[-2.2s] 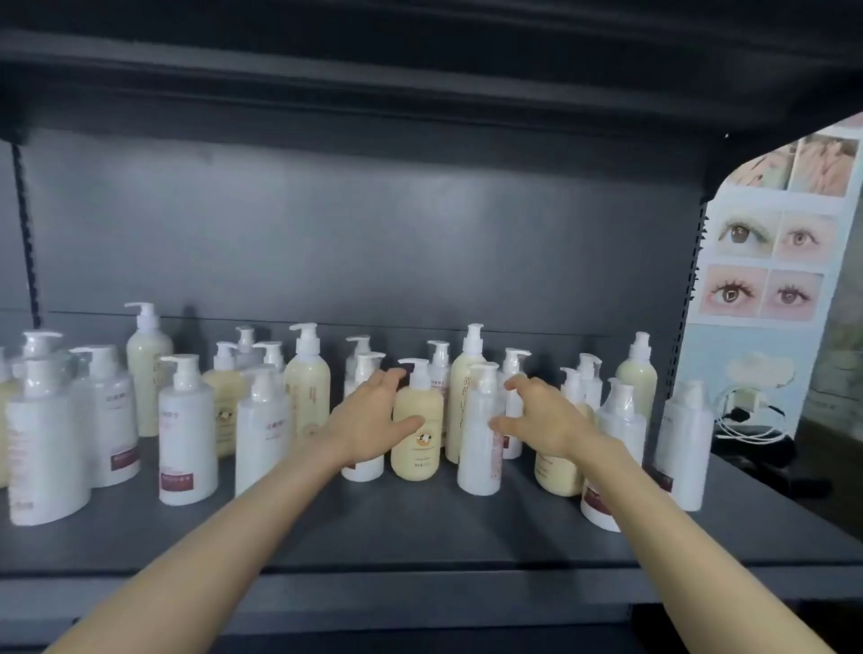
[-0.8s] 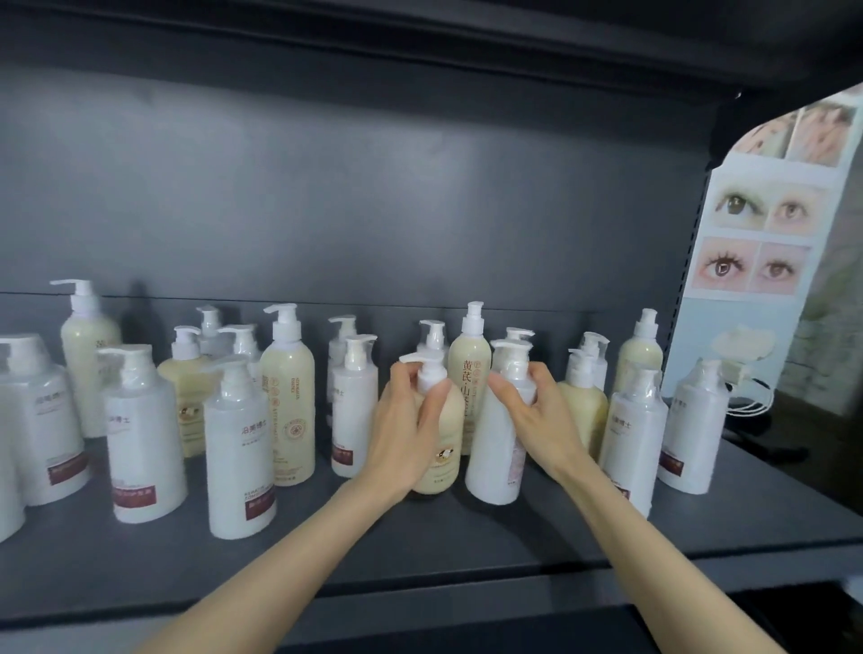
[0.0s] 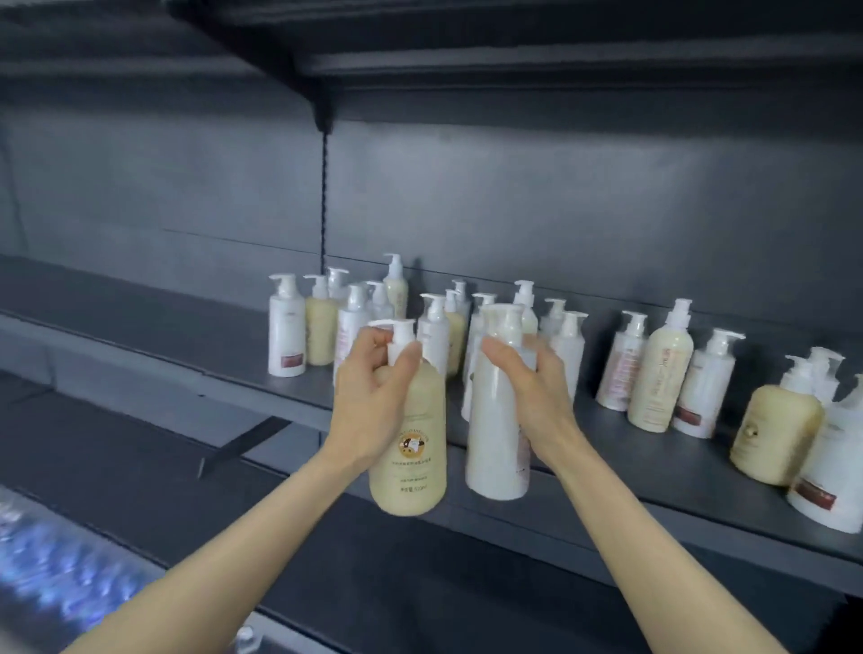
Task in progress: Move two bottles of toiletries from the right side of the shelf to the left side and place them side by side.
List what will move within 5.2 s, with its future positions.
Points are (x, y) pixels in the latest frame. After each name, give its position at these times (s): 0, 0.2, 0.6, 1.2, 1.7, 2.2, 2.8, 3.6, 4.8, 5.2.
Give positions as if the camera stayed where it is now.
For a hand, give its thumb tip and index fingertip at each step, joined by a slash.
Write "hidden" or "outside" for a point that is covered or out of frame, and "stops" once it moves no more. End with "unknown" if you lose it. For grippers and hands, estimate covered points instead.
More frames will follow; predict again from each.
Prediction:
yellow pump bottle with cartoon logo: (409, 434) (219, 421) outside outside outside outside (40, 234) (14, 228) outside outside
white pump bottle with red label: (499, 415) (351, 392) (113, 321) (60, 243) (41, 230) (90, 241) (133, 259) stops
left hand: (419, 339)/(409, 351) (242, 326)/(239, 337) outside outside outside (28, 204)/(37, 212) (80, 221)/(81, 224) (69, 222)/(70, 224) (12, 212)/(15, 215) (21, 219)/(28, 220)
right hand: (478, 335)/(488, 327) (315, 314)/(342, 310) (69, 249)/(106, 263) (28, 192)/(54, 204) (17, 190)/(46, 200) (77, 209)/(96, 218) (118, 234)/(143, 241) (114, 241)/(139, 241) (5, 251)/(29, 245) (17, 254)/(38, 247)

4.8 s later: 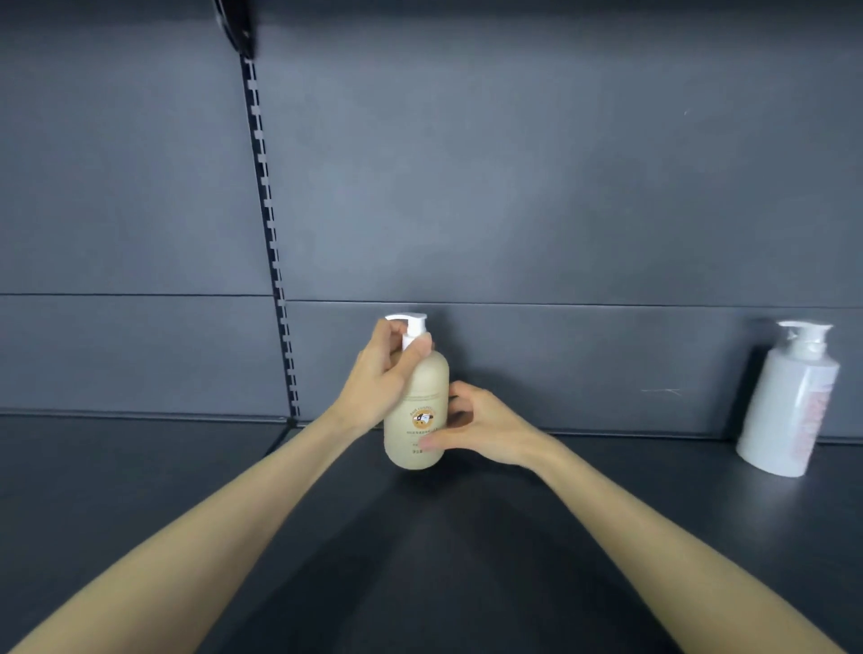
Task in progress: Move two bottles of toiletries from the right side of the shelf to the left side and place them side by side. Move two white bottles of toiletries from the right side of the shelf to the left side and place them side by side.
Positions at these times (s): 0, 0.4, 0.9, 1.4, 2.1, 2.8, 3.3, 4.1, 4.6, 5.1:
yellow pump bottle with cartoon logo: (417, 405) (396, 400) stops
left hand: (431, 333)/(421, 339) (403, 342)/(399, 341) (394, 344)/(398, 354) (379, 351)/(376, 357) outside unknown
right hand: (420, 447)/(427, 406) (394, 436)/(405, 400) (391, 430)/(404, 389) (403, 436)/(416, 412) outside unknown

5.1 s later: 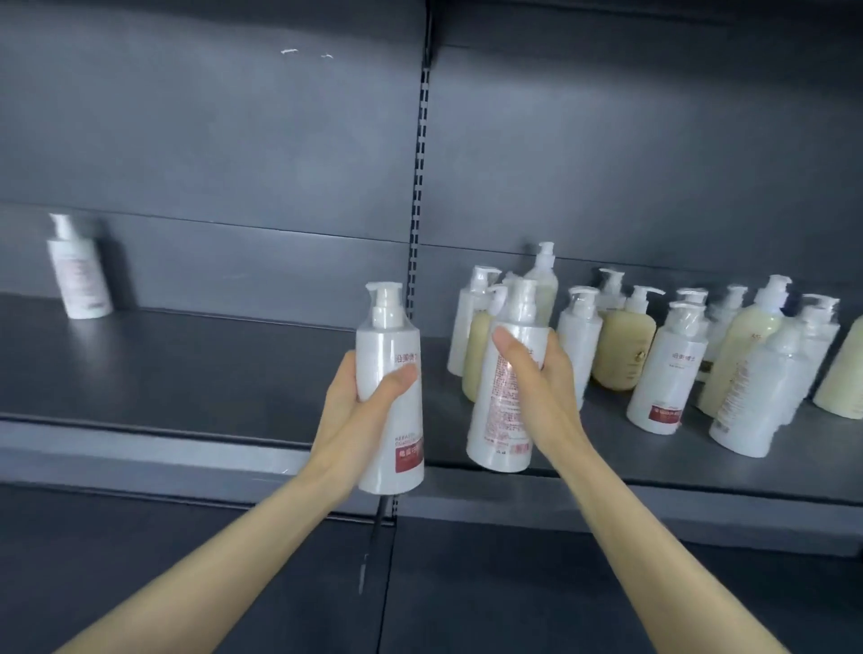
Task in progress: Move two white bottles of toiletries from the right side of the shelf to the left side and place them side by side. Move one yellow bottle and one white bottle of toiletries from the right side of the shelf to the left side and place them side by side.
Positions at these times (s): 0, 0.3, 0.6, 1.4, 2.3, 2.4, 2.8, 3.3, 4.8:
white pump bottle with red label: (390, 401) (219, 389) outside outside (15, 285) (20, 284) (16, 283) (20, 263) (20, 263)
white pump bottle with red label: (510, 388) (375, 366) (187, 358) (95, 286) (117, 282) (120, 282) stops
left hand: (414, 367)/(403, 355) (231, 348)/(234, 339) outside outside (30, 272)/(25, 256) (35, 272)/(30, 256) (29, 275)/(33, 257) outside (369, 334)/(389, 278)
right hand: (494, 328)/(498, 322) (344, 302)/(358, 310) (108, 290)/(154, 304) (35, 239)/(82, 247) (81, 255)/(125, 255) (86, 253)/(130, 255) (90, 258)/(132, 257) (94, 285)/(137, 266) (480, 349)/(521, 301)

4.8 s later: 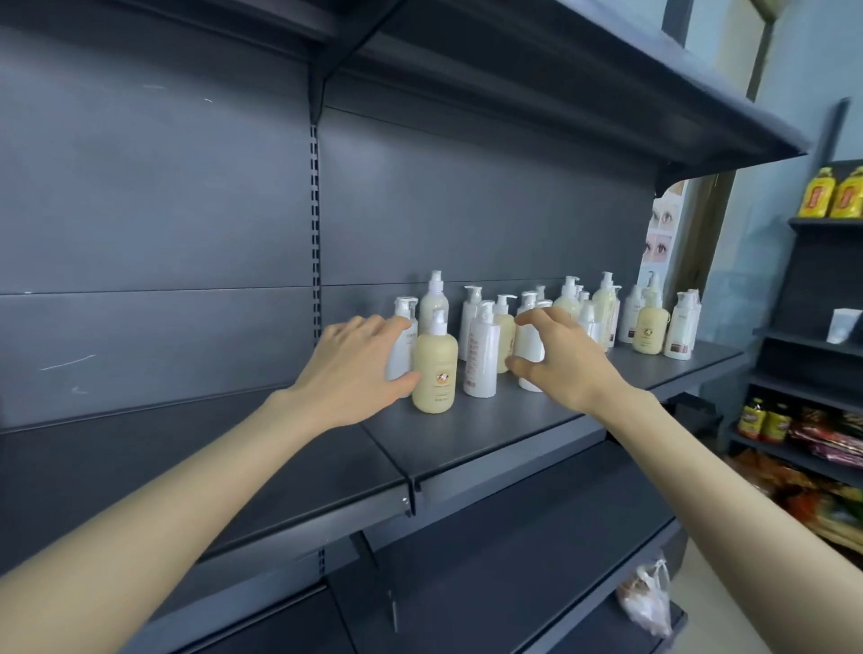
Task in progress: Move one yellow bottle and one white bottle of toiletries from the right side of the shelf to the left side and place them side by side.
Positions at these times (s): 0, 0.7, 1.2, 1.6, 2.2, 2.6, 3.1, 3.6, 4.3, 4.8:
yellow pump bottle with cartoon logo: (434, 368) (443, 364) (446, 363) (424, 352) (31, 548) outside outside outside hidden hidden
white pump bottle with red label: (481, 355) (481, 355) (483, 354) (446, 341) (199, 439) outside outside outside outside outside
left hand: (423, 365)/(411, 316) (461, 355)/(424, 318) (460, 358)/(429, 340) (430, 336)/(395, 330) (85, 477)/outside outside outside outside outside unknown
right hand: (507, 353)/(515, 314) (483, 339)/(495, 312) (472, 328)/(477, 317) (433, 307)/(433, 296) (148, 389)/(181, 373) outside outside outside outside unknown

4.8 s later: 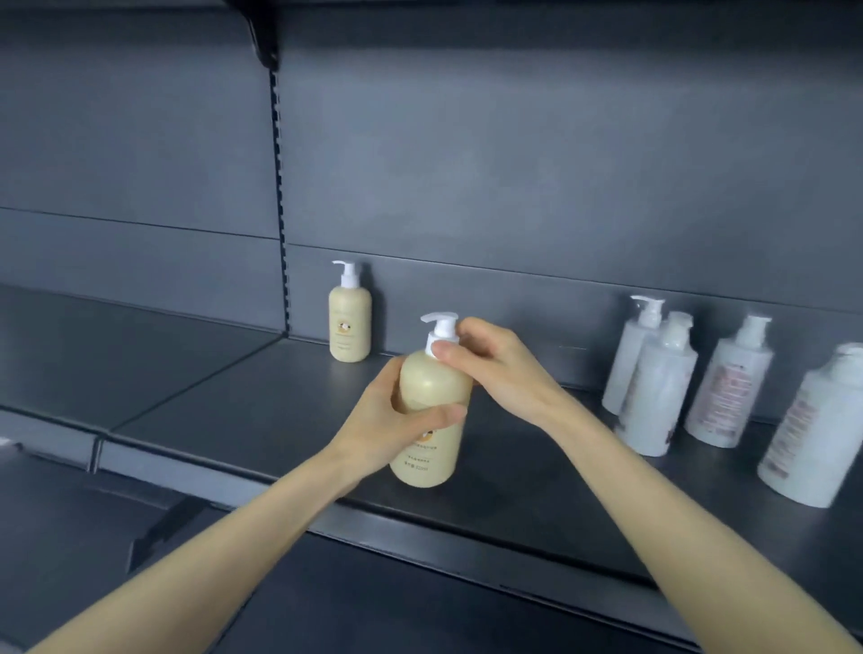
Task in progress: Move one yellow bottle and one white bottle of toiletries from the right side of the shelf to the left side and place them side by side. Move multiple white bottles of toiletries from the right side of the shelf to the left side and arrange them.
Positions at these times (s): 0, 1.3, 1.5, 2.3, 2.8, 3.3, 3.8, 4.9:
yellow pump bottle with cartoon logo: (431, 413) (384, 333) stops
left hand: (460, 408)/(440, 364) (370, 353)/(368, 352) (368, 354)/(366, 355) (489, 326)/(507, 286) outside outside unknown
right hand: (430, 341)/(434, 350) (378, 287)/(379, 288) (378, 287)/(379, 294) (571, 317)/(597, 289) outside unknown

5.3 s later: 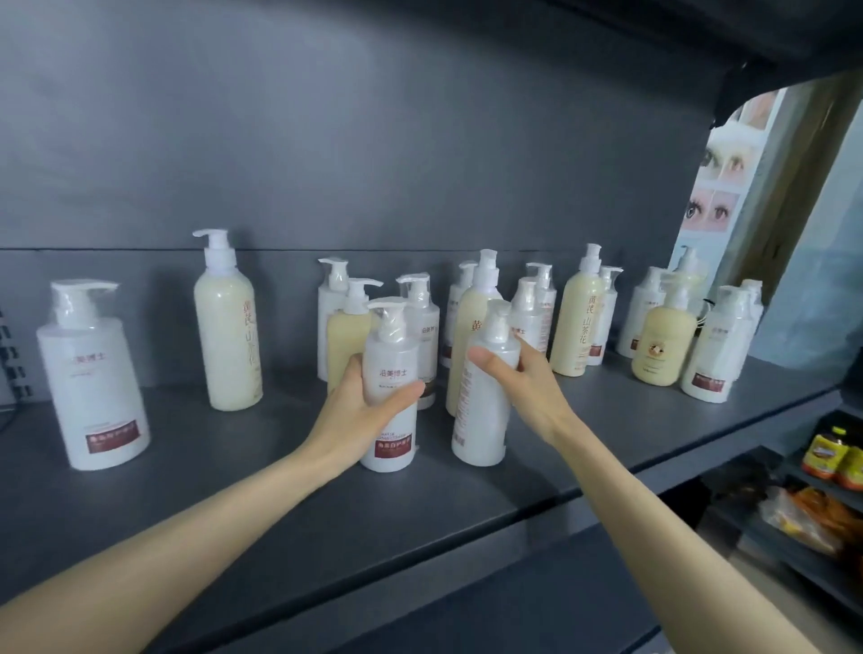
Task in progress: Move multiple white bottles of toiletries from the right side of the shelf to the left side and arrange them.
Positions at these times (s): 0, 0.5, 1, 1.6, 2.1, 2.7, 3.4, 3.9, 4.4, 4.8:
white pump bottle with red label: (390, 396) (314, 428) hidden hidden hidden hidden hidden hidden hidden hidden
white pump bottle with red label: (485, 394) (451, 392) outside hidden hidden hidden hidden hidden hidden hidden
left hand: (420, 383)/(395, 355) (356, 387)/(329, 365) unknown
right hand: (467, 347)/(470, 337) (423, 317)/(419, 331) outside unknown

